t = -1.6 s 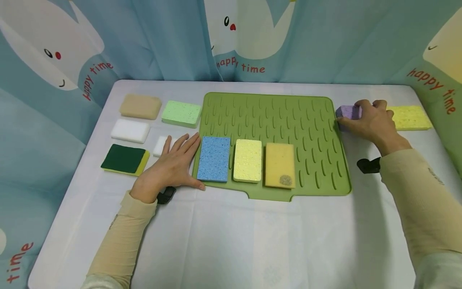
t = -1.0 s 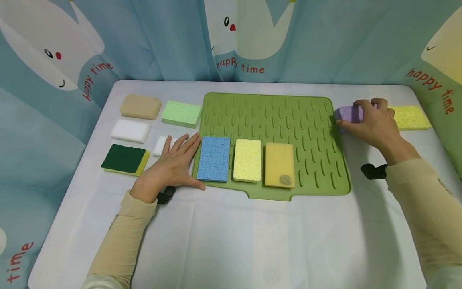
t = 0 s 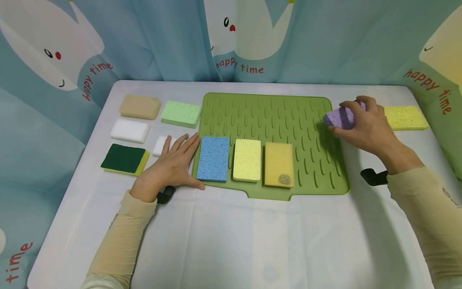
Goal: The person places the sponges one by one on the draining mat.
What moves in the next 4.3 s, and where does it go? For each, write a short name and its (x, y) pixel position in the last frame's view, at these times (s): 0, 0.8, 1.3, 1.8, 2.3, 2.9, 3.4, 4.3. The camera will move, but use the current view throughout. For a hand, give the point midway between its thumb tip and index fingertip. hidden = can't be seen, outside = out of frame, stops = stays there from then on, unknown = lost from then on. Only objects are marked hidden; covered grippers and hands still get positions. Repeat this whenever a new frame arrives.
purple sponge: (344, 116) (331, 127) (322, 136) (318, 143) (314, 154) (312, 157) (312, 163) (311, 165)
right hand: (347, 116) (336, 126) (326, 137) (320, 143) (315, 155) (314, 159) (313, 164) (311, 167)

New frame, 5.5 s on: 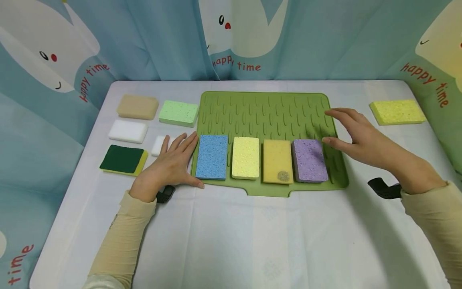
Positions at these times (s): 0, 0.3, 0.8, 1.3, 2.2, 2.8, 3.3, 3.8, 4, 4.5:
speckled yellow sponge: (398, 112) (398, 112) (398, 112) (398, 112) (396, 112) (397, 110) (395, 111) (394, 113) (392, 113) (386, 114)
right hand: (334, 127) (351, 117) (378, 110) (394, 110) (407, 111) (404, 116) (403, 115) (406, 114) (406, 115) (402, 113)

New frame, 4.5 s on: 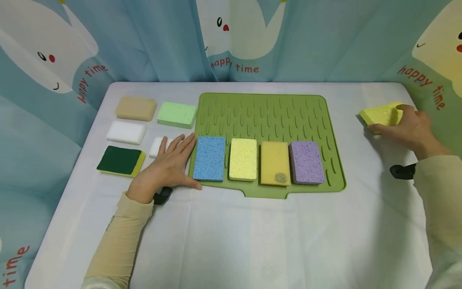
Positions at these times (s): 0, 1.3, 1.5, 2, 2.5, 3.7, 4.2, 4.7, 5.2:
speckled yellow sponge: (383, 116) (351, 121) (348, 121) (336, 118) (324, 117) (312, 118) (316, 115) stops
right hand: (399, 115) (361, 122) (359, 121) (348, 120) (335, 118) (321, 118) (325, 117) (327, 120) (341, 126)

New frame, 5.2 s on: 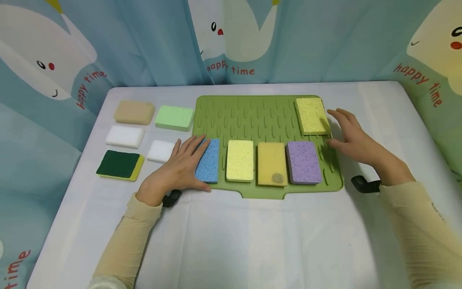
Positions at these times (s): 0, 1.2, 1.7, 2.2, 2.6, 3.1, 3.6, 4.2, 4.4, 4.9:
light green sponge: (174, 117) (174, 117) (174, 117) (174, 117) (175, 117) (174, 116) (175, 116) (176, 114) (180, 111) (195, 106)
right hand: (337, 125) (330, 156) stops

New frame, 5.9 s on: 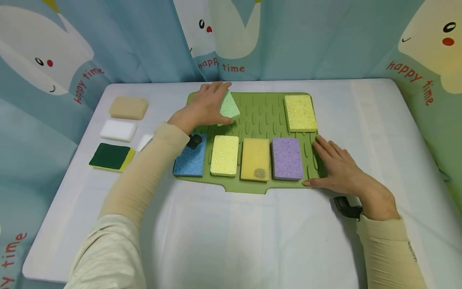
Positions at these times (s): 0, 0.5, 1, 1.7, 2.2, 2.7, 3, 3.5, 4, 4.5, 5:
light green sponge: (225, 107) (238, 108) (249, 111) (264, 112) (270, 112) stops
left hand: (241, 101) (255, 104) (266, 106) (280, 110) unknown

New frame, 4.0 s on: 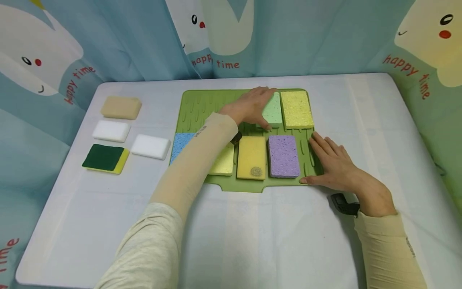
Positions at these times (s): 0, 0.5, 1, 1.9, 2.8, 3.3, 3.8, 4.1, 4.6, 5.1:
left hand: (283, 108) (277, 106) (255, 92) (193, 93) unknown

